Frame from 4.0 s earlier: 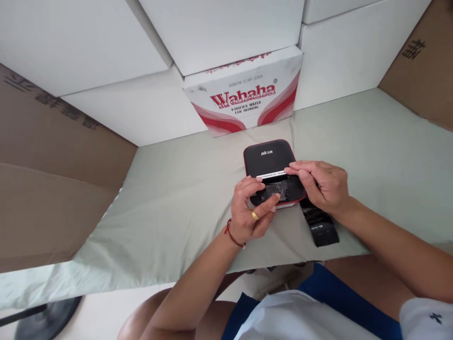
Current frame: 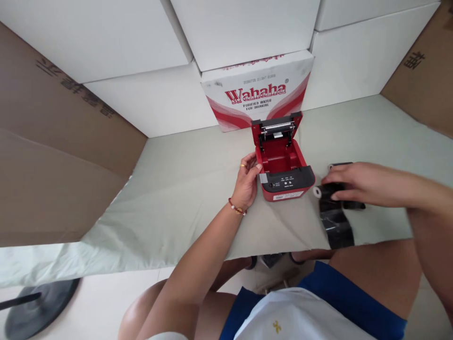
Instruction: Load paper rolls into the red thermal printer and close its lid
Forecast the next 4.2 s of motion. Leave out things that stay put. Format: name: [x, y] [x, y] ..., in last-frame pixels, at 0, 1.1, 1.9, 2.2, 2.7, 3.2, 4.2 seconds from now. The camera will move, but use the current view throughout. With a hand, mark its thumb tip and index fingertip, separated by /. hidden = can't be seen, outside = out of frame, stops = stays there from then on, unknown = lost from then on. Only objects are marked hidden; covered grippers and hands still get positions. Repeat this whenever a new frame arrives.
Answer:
black paper roll: hidden [279, 163] [285, 176] [282, 176] [282, 176] [284, 178] [280, 168]
left hand: [261, 163]/[256, 154] [278, 195]/[279, 179] [282, 196]/[291, 189] [275, 193]/[274, 169] [265, 175]/[260, 160] [267, 174]/[250, 144] [262, 166]/[256, 154]

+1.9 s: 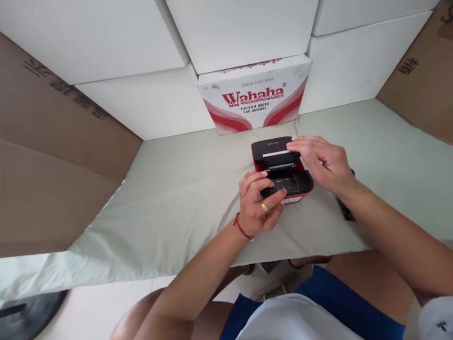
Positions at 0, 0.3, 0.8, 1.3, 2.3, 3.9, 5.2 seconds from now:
black paper roll: [347, 203] [347, 203] [347, 203] [347, 203] [347, 203] [328, 181] [282, 183]
black paper roll: [283, 181] [281, 182] [281, 182] [283, 184] [278, 173] [321, 210] [321, 210]
left hand: [280, 202]/[290, 195] [274, 199]/[272, 175] [263, 181]/[258, 165] [265, 180]/[247, 148] [260, 171]/[254, 158] [257, 169]/[250, 163] [279, 202]/[290, 196]
right hand: [302, 150]/[285, 153] [306, 166]/[286, 167] [302, 178]/[286, 171] [302, 197]/[286, 193] [277, 167]/[273, 162] [348, 174]/[339, 159] [298, 151]/[282, 153]

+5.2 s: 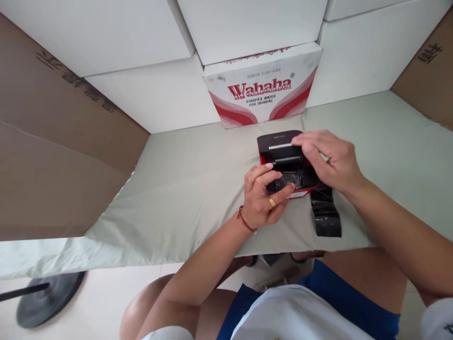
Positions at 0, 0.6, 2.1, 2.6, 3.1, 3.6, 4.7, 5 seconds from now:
red and black thermal printer: [285, 166] [298, 156] [290, 162] [285, 168] [288, 165] [288, 164] [277, 172] [272, 150]
black paper roll: [287, 177] [290, 163] [290, 163] [285, 156] [357, 220] stops
black paper roll: [323, 204] [323, 204] [323, 204] [323, 204] [323, 204] [354, 173] [277, 153] [280, 162]
left hand: [284, 196]/[296, 189] [258, 173]/[266, 154] [262, 165]/[258, 150] [263, 163]/[260, 154] [263, 163]/[260, 154] [262, 163]/[260, 154] [264, 163]/[261, 156] [255, 161]/[250, 151]
right hand: [305, 144]/[288, 146] [308, 161]/[291, 167] [296, 154]/[297, 168] [297, 152]/[294, 147] [344, 170]/[338, 167] [352, 176]/[340, 162] [284, 150]/[282, 154] [293, 158]/[282, 151]

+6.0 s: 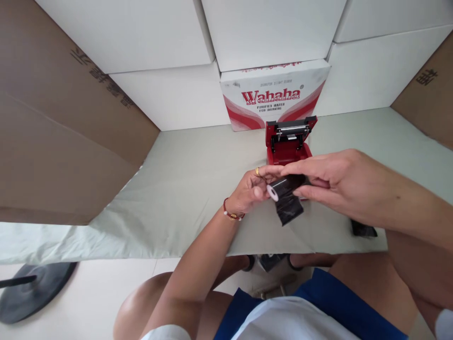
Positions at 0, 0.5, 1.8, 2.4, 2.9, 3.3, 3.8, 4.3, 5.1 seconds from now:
red and black thermal printer: [290, 151] [295, 166] [300, 164] [304, 162] [305, 166] [300, 167] [295, 167] [293, 170] [298, 172]
black paper roll: [287, 189] [291, 161] [297, 178] [296, 180] [296, 182] [300, 180] [300, 180] [288, 167] [295, 161]
left hand: [261, 188]/[285, 171] [286, 187]/[288, 172] [295, 195]/[304, 184] [271, 175]/[277, 162] [276, 180]/[262, 149] [279, 181]/[262, 146] [272, 173]/[264, 149] [268, 165]/[266, 157] [270, 167]/[269, 158]
right hand: [300, 187]/[274, 174] [296, 159]/[289, 155] [321, 165]/[303, 165] [322, 165]/[305, 169] [312, 194]/[298, 185] [320, 194]/[306, 191] [322, 169]/[316, 185] [291, 159]/[287, 162] [299, 157]/[296, 152]

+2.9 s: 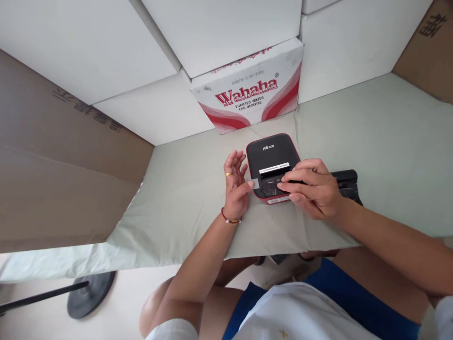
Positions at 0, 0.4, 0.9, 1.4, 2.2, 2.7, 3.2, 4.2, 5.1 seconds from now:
red and black thermal printer: [274, 169] [275, 168] [272, 168] [274, 170] [279, 172] [279, 171] [272, 166] [267, 165] [266, 162]
black paper roll: [346, 182] [346, 182] [346, 182] [346, 182] [346, 182] [346, 182] [346, 182] [306, 175] [272, 155]
black paper roll: [273, 185] [276, 183] [276, 183] [274, 165] [275, 161] [305, 224] [300, 209] stops
left hand: [255, 184]/[238, 154] [258, 184]/[240, 149] [252, 177]/[244, 152] [249, 167]/[250, 158] [252, 169]/[253, 159] [252, 173]/[252, 158] [256, 182]/[257, 160] [247, 183]/[246, 160] [279, 195]/[278, 175]
right hand: [290, 195]/[274, 189] [296, 196]/[282, 194] [293, 170]/[294, 185] [275, 157]/[274, 159] [277, 156]/[276, 150] [302, 219]/[297, 210] [302, 207]/[296, 196] [296, 178]/[291, 165] [274, 152]/[268, 147]

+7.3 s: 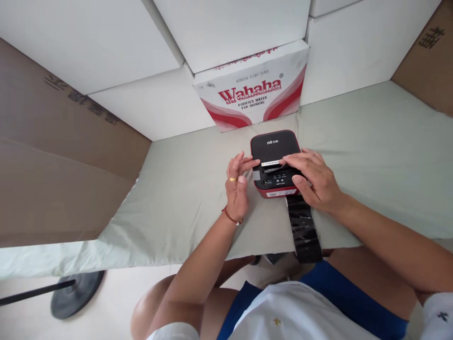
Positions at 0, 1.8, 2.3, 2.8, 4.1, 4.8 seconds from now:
black paper roll: [275, 169] [275, 162] [278, 164] [275, 164] [361, 186] [351, 189]
left hand: [242, 179]/[244, 153] [253, 168]/[250, 154] [253, 164]/[252, 156] [255, 166]/[252, 160] stops
right hand: [292, 178]/[280, 160] [280, 154]/[278, 155] [282, 151]/[278, 152] [277, 160]/[275, 157] [369, 172]/[357, 173] [292, 207]/[303, 193]

